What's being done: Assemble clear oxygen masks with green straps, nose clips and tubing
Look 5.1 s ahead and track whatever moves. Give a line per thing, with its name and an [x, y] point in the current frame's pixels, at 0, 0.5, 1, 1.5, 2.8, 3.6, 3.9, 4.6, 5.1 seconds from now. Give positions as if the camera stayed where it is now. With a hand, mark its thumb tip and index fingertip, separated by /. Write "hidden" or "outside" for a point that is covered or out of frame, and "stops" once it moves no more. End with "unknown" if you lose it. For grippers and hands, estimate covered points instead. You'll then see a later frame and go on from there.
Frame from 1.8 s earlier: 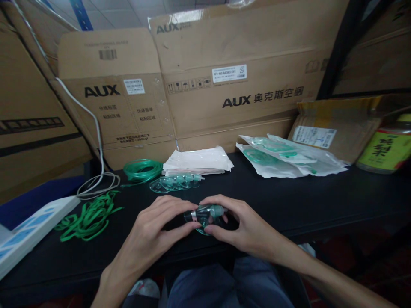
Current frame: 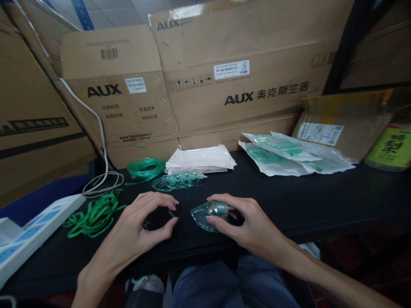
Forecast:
clear oxygen mask: [209, 215] [208, 215] [208, 215] [200, 153] [193, 177] [193, 178] [193, 178] [201, 178] [201, 178]
small metal nose clip: [173, 214] [155, 213] hidden hidden hidden hidden hidden hidden hidden
left hand: [174, 217]/[174, 211] [160, 221]/[161, 204] [154, 220]/[155, 207] [183, 172]/[183, 169] [185, 177]/[186, 173] [186, 175]/[186, 172] [186, 175]/[186, 172] [186, 168]/[185, 168] [187, 159]/[190, 160]
right hand: [208, 220]/[205, 204] [207, 221]/[204, 205] [208, 219]/[204, 204] [196, 159]/[194, 151] [200, 179]/[194, 171] [202, 179]/[196, 171] [202, 179]/[196, 170] [226, 140]/[222, 139] [278, 143]/[278, 147]

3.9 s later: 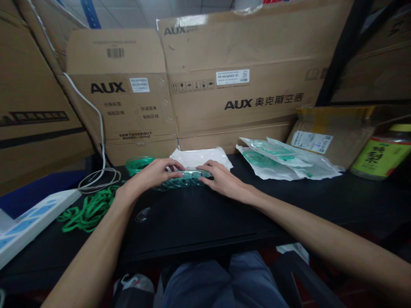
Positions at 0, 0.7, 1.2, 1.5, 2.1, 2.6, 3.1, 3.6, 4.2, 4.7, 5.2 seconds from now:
white and clear packaging pouch: [275, 152] [275, 152] [273, 148] [253, 120] [194, 131] [184, 133] [192, 132] [197, 134] [200, 138] [189, 137] [196, 149]
coiled green tubing: hidden hidden hidden hidden [203, 135] [191, 132] [200, 135] [206, 138] [210, 142] [218, 138] [256, 115]
clear oxygen mask with green strap: hidden hidden hidden hidden [186, 129] [175, 130] [184, 130] [191, 133] [194, 137] [201, 137] [238, 109]
left hand: [184, 174]/[184, 172] [184, 168]/[184, 167] [187, 159]/[189, 160] [219, 148]/[220, 150] [195, 138]/[196, 137] [181, 138]/[180, 137] [190, 140]/[190, 138] [193, 136]/[193, 138] [183, 138]/[189, 139] [173, 141]/[178, 139] [175, 145]/[178, 145]
right hand: [200, 179]/[194, 171] [225, 143]/[221, 142] [273, 148]/[273, 152] [271, 107]/[267, 114] [201, 153]/[194, 147] [225, 134]/[223, 144] [217, 136]/[219, 147] unknown

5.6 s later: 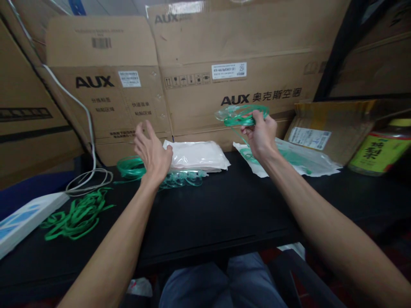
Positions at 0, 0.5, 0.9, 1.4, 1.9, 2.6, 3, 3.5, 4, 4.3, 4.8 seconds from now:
coiled green tubing: [246, 115] [238, 119] [236, 115] [235, 138] [214, 205] [220, 214] [218, 213] [216, 213] [216, 210] [212, 212] [210, 210]
clear oxygen mask with green strap: [228, 114] [224, 117] [223, 111] hidden [177, 213] [190, 199] [188, 199] [191, 195] [171, 194] [155, 193] [173, 196]
left hand: [171, 146]/[152, 125] [188, 162]/[185, 158] [208, 160]/[195, 153] [174, 143]/[180, 148] [194, 203]/[193, 191] [198, 205]/[199, 204] [194, 206]/[197, 202] [191, 205]/[196, 197] [181, 203]/[182, 195] [168, 196]/[167, 192] [186, 196]/[185, 193]
right hand: [252, 109]/[251, 116] [244, 111]/[245, 118] [243, 105]/[243, 114] [252, 117]/[250, 130] [220, 196]/[221, 201] [205, 200]/[202, 207] [206, 198]/[201, 207] [204, 197]/[202, 205] [210, 192]/[206, 198] [202, 198]/[197, 196] [221, 199]/[221, 192]

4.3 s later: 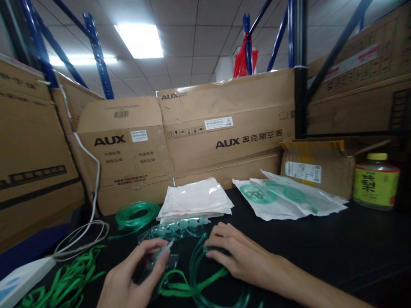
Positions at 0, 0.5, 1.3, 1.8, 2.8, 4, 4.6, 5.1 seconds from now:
coiled green tubing: [218, 275] [217, 271] [213, 256] [216, 258] [226, 272] [162, 190] [137, 215] [137, 215]
clear oxygen mask with green strap: [156, 264] [173, 265] [156, 275] stops
left hand: [169, 257]/[168, 250] [188, 254]/[188, 249] [194, 252]/[204, 246] [208, 249]/[215, 247] [205, 244]/[208, 245] [147, 185]/[147, 189] [123, 209]/[115, 212] [150, 245]/[148, 240]
right hand: [206, 256]/[201, 253] [227, 255]/[227, 244] [222, 249]/[219, 246] [215, 246]/[214, 247] [220, 245]/[214, 244] [236, 218]/[228, 214] [229, 231]/[218, 227] [221, 248]/[208, 248]

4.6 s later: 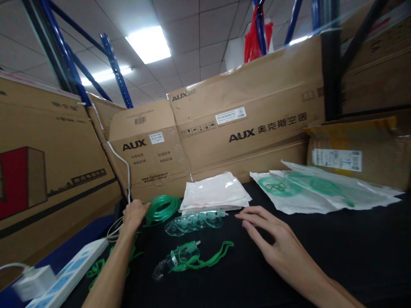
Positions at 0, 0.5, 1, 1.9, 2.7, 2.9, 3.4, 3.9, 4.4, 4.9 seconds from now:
clear oxygen mask with green strap: [184, 256] [184, 256] [202, 253] [212, 237] [205, 223] [208, 222] [208, 227] [207, 230] [207, 232] [212, 233]
small metal nose clip: [174, 258] [174, 258] [185, 247] [205, 228] [199, 215] [205, 217] [205, 224] [205, 225] [206, 226] [210, 223]
left hand: [151, 203]/[146, 205] [174, 233]/[173, 228] [195, 242]/[197, 242] [204, 225]/[206, 225] [198, 211]/[197, 214] [203, 215]/[204, 227] [205, 220]/[208, 219] [207, 224]/[207, 225] [205, 224]/[208, 224] [210, 228]/[210, 225]
right hand: [245, 223]/[234, 219] [238, 239]/[225, 238] [216, 238]/[208, 230] [207, 231]/[199, 230] [211, 220]/[207, 222] [210, 220]/[206, 216] [209, 229]/[205, 217] [211, 227]/[203, 211] [210, 230]/[199, 214] [211, 231]/[200, 222]

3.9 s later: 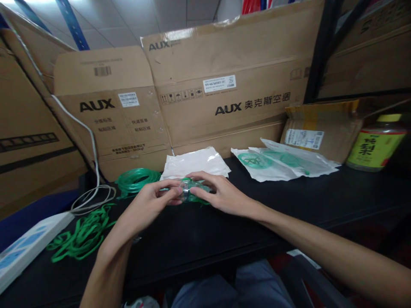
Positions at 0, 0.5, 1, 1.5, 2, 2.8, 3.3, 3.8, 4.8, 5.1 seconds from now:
clear oxygen mask with green strap: [189, 190] [190, 192] [194, 193] [196, 189] [197, 189] [199, 191] [198, 189] [196, 190] [198, 187] [194, 191]
small metal nose clip: [185, 191] [186, 192] [190, 190] [193, 184] [194, 181] [194, 182] [191, 184] [189, 188] [187, 188] [163, 207]
left hand: [188, 189]/[188, 191] [186, 189]/[189, 190] [190, 192]/[190, 191] [191, 186]/[188, 187] [195, 189]/[194, 192] [197, 191]/[194, 193] [195, 191]/[190, 177] [193, 196]/[192, 180] [186, 197]/[183, 183] [166, 216]/[157, 212]
right hand: [191, 192]/[183, 178] [190, 194]/[179, 181] [191, 195]/[180, 188] [194, 187]/[185, 185] [195, 184]/[185, 185] [196, 184]/[184, 185] [194, 182]/[194, 185] [192, 182]/[191, 187] [191, 193]/[189, 184] [190, 198]/[187, 189]

